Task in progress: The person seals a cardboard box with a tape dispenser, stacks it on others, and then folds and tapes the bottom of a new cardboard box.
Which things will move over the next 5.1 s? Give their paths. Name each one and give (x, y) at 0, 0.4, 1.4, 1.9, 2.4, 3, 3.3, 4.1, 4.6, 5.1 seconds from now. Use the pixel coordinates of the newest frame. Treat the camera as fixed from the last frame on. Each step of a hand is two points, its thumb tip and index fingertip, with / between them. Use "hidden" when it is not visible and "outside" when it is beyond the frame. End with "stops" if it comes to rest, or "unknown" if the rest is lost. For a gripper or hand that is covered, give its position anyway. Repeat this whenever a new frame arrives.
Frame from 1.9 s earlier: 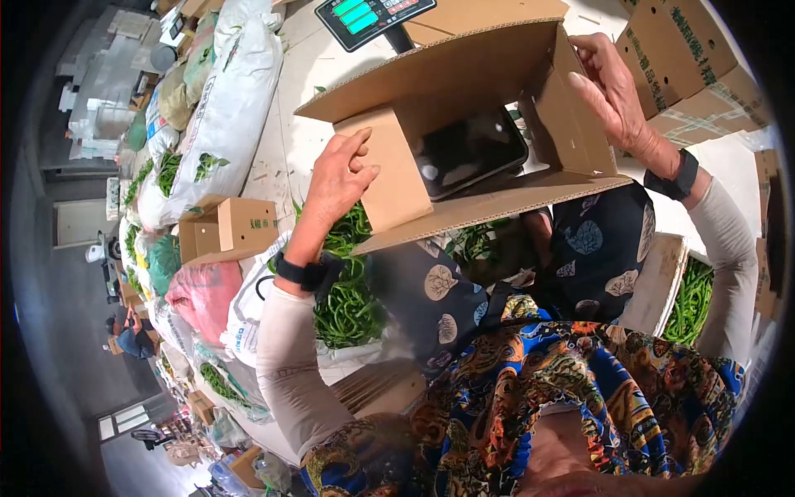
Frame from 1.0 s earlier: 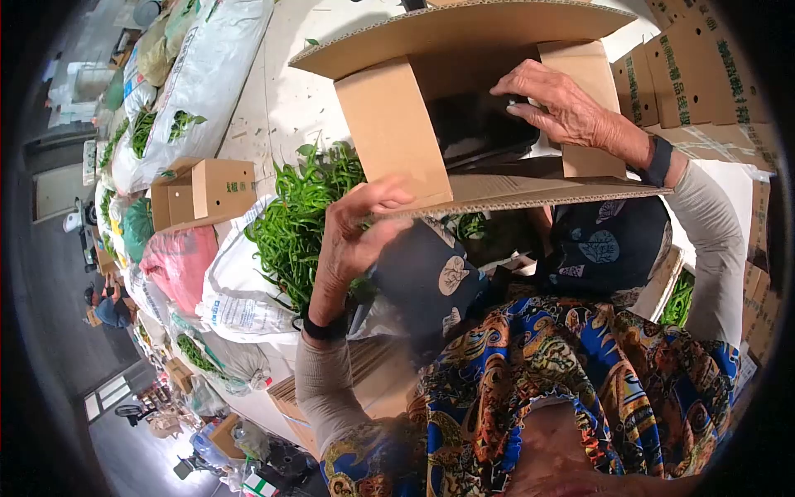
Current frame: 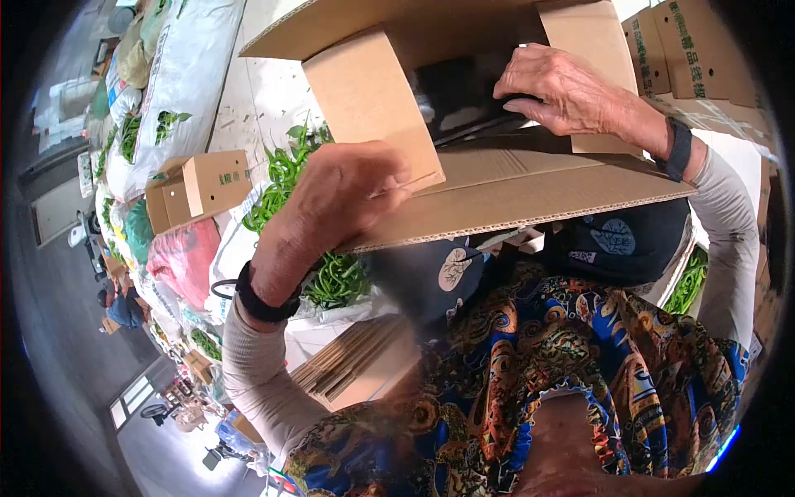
plain brown cardboard box: (470, 109) (468, 109) (478, 62) (481, 81) (466, 86) (489, 88) (490, 90) (491, 96) (494, 94) (458, 98)
yellow tape dispenser with green roll: hidden hidden hidden hidden hidden (632, 145) (632, 145) (632, 145) (632, 145) (608, 151)
left hand: (400, 191)/(385, 184) (366, 163)/(361, 162) (379, 172)/(318, 107) (374, 116)/(312, 78) (314, 65)/(297, 42) (326, 45)/(318, 36) (333, 47)/(323, 40) (336, 42)/(325, 42) (342, 44)/(323, 32) (331, 43)/(318, 32)

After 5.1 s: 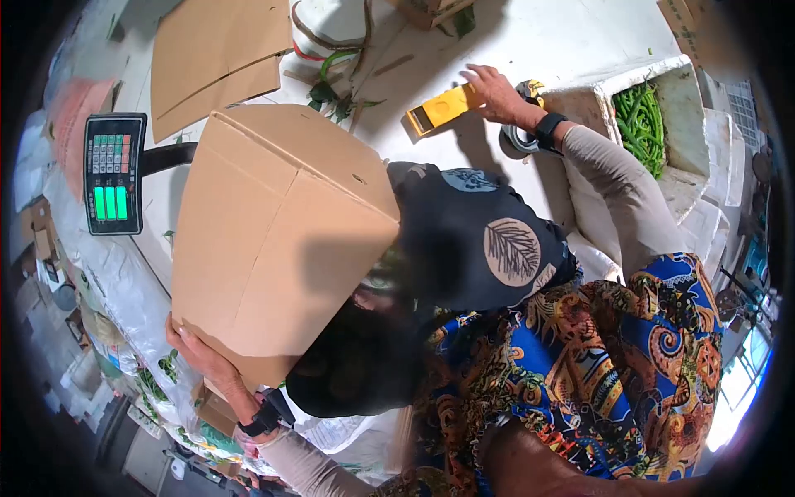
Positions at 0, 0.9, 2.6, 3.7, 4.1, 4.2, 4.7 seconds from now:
yellow tape dispenser with green roll: (442, 111) (130, 324) (183, 318) (190, 333) (194, 245) (192, 236) (209, 364)
strip of clear tape with green print: hidden hidden (235, 418) (210, 396) (264, 425) (293, 437) (347, 459)
left hand: (180, 330)/(171, 314) (186, 326)/(171, 317) (245, 427)/(245, 420) (222, 408)/(218, 413) (282, 440)/(282, 442) (304, 454)/(305, 458) (359, 473)/(364, 478)
right hand: (478, 107)/(462, 74) (231, 315)/(132, 181) (247, 278)/(178, 257) (239, 267)/(172, 256) (245, 171)/(179, 149) (243, 160)/(177, 140) (235, 288)/(171, 270)

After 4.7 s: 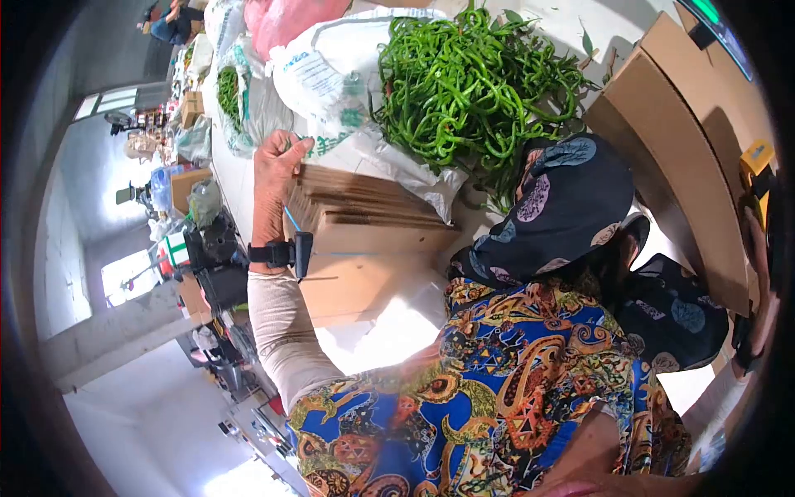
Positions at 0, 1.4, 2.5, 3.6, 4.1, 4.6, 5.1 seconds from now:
plain brown cardboard box: (677, 155) (677, 155) (677, 155) (677, 155) (677, 155) (682, 155) (676, 123)
yellow tape dispenser with green roll: (759, 180) (764, 193) (760, 193) (762, 192) (768, 203) hidden hidden
strip of clear tape with green print: (342, 122) (687, 128) outside (615, 413) (567, 455) (562, 471) (562, 471)
left hand: (311, 140)/(299, 149) (717, 119)/(714, 108) unknown

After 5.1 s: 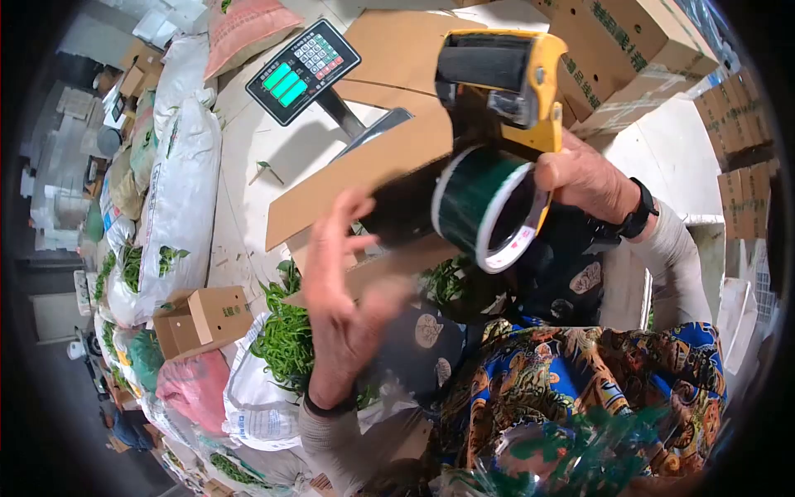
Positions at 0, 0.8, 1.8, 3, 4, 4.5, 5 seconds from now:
yellow tape dispenser with green roll: (497, 143) (484, 253) (558, 244) (547, 250) (564, 214) (586, 226) (582, 233)
left hand: (407, 260)/(346, 189) (477, 320)/(428, 276) (512, 322)/(487, 270) (526, 331)/(478, 295) (538, 298)/(504, 264) (549, 326)/(511, 275) (564, 303)/(537, 255)
right hand: (538, 173)/(470, 119) (539, 318)/(525, 239) (580, 297)/(553, 224) (578, 242)/(529, 219) (591, 222)/(533, 177) (610, 226)/(543, 190) (593, 241)/(556, 187)

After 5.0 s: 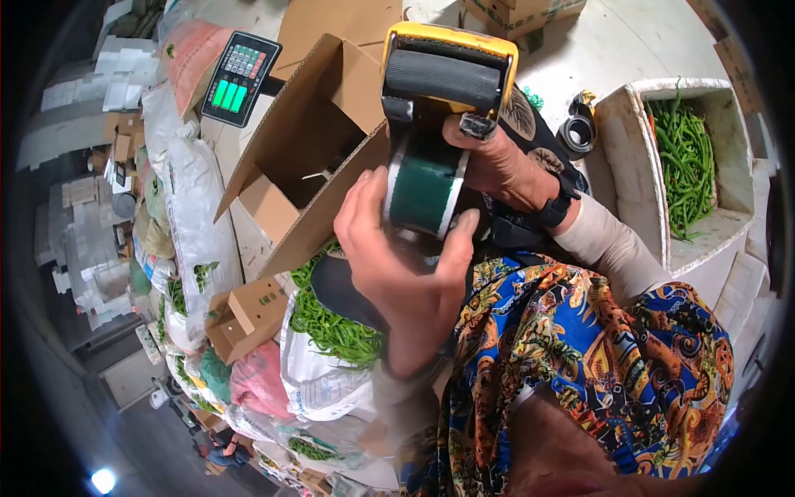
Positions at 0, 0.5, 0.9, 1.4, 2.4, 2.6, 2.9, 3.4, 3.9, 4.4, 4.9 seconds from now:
yellow tape dispenser with green roll: (441, 124) (428, 126) (448, 114) (445, 130) (416, 131) (417, 130) (409, 143) (413, 150) (434, 147) (431, 151) (423, 151)
left hand: (457, 216)/(373, 172) (446, 208)/(349, 167) (414, 212)/(393, 164) (401, 210)/(398, 170) (403, 223)/(391, 218) (404, 235)/(395, 231) (398, 240)/(387, 233) (401, 249)/(363, 231) (401, 242)/(377, 180) (404, 231)/(384, 190) (403, 234)/(379, 193)
right hand: (448, 129)/(397, 86) (477, 126)/(390, 96) (501, 99)/(400, 76) (482, 134)/(404, 92) (466, 125)/(396, 97) (464, 127)/(398, 104) (443, 183)/(393, 109) (423, 202)/(395, 149) (432, 212)/(410, 131) (429, 211)/(403, 124) (424, 219)/(392, 138)

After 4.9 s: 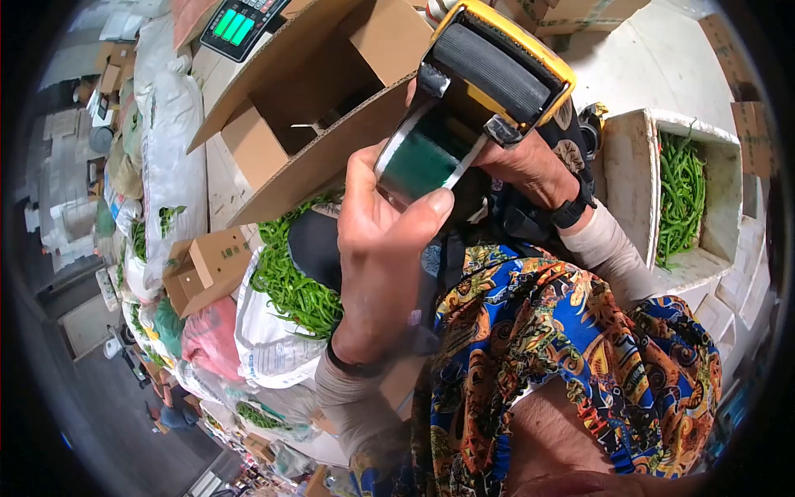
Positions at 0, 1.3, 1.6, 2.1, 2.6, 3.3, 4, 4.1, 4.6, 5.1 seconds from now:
yellow tape dispenser with green roll: (472, 106) (445, 105) (448, 109) (464, 104) (484, 116) (484, 120) (479, 127) (478, 128) (484, 129) (482, 133)
left hand: (439, 190)/(411, 141) (437, 206)/(367, 134) (420, 183)/(381, 137) (428, 196)/(367, 140) (449, 223)/(407, 167) (458, 201)/(433, 164) (457, 181)/(442, 187) (456, 179)/(442, 187) (430, 192)/(436, 172) (425, 193)/(432, 182)
right hand: (454, 181)/(429, 88) (439, 162)/(423, 94) (437, 179)/(422, 93) (517, 127)/(445, 65) (466, 150)/(422, 81) (501, 154)/(411, 89) (465, 164)/(421, 103) (459, 163)/(417, 106) (501, 163)/(408, 104) (510, 154)/(406, 113)

